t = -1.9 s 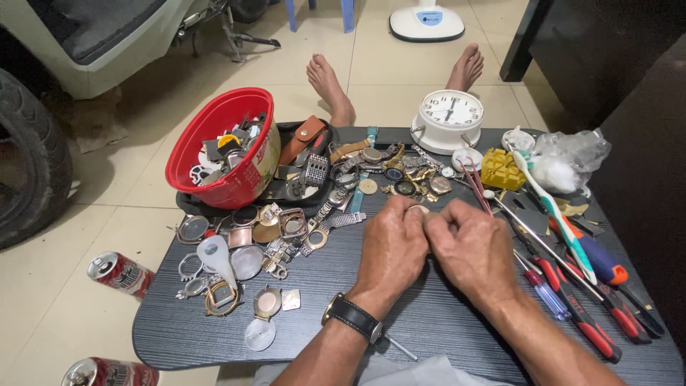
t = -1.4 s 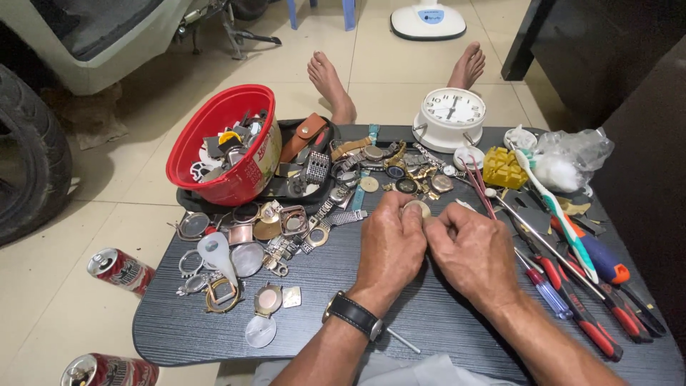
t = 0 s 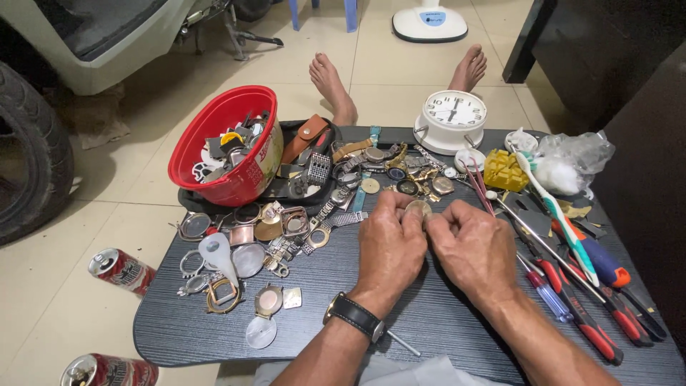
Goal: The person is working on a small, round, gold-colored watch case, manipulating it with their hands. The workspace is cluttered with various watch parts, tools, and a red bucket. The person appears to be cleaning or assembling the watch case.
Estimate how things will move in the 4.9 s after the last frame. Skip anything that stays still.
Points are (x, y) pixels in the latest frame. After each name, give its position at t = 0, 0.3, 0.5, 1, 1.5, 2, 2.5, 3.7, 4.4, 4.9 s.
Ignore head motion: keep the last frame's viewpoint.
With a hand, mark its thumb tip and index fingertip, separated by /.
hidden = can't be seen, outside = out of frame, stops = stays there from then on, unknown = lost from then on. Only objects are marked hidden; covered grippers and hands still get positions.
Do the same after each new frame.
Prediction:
small round gold watch case: (418, 212) (419, 214) (418, 213) (419, 214) (419, 218) (425, 226) stops
tiny thin metal pin: hidden hidden hidden hidden (459, 206) (448, 221) (445, 221) hidden hidden hidden
left hand: (413, 209)/(415, 206) (414, 211)/(415, 207) (411, 212)/(413, 205) (410, 211)/(411, 204) (413, 213)/(412, 207) (423, 223)/(426, 221) (417, 220)/(422, 218) (421, 220)/(430, 215) (422, 223)/(429, 221) (420, 220)/(425, 218)
right hand: (433, 222)/(441, 239) (437, 222)/(443, 239) (436, 223)/(443, 240) (437, 227)/(446, 243) (450, 215)/(451, 225) (448, 230)/(451, 227) (444, 237)/(444, 234) (450, 226)/(452, 225) (449, 230)/(448, 228) (444, 234)/(443, 233)

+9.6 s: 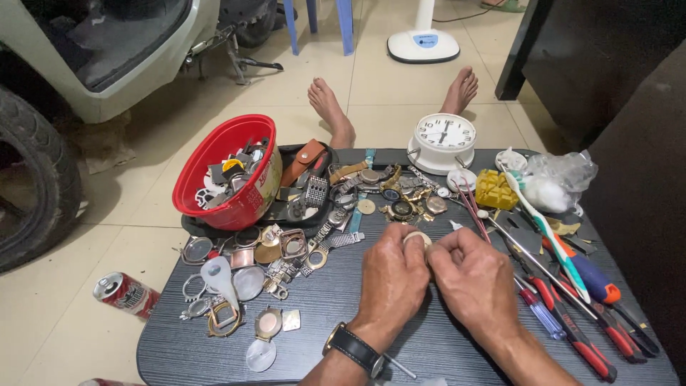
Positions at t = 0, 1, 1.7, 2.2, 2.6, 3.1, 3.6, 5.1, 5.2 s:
right hand: (436, 251)/(440, 265) (443, 251)/(441, 254) stops

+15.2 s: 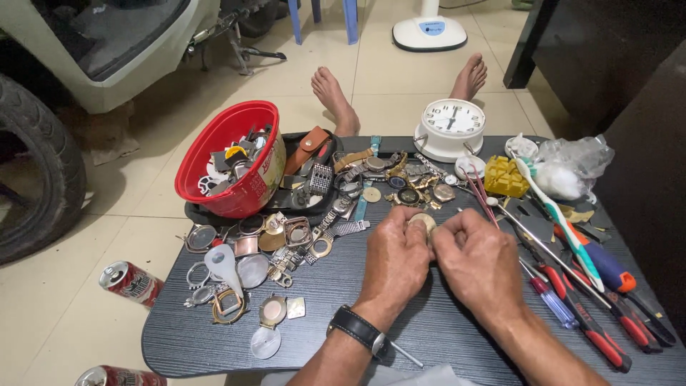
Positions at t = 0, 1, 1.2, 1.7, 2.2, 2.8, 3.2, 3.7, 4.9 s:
right hand: (445, 235)/(444, 248) (452, 229)/(448, 230) (448, 232)/(446, 234) (451, 229)/(446, 229) (444, 232)/(441, 236) (445, 227)/(445, 240) (442, 228)/(444, 241) (438, 231)/(440, 242) (449, 225)/(448, 233)

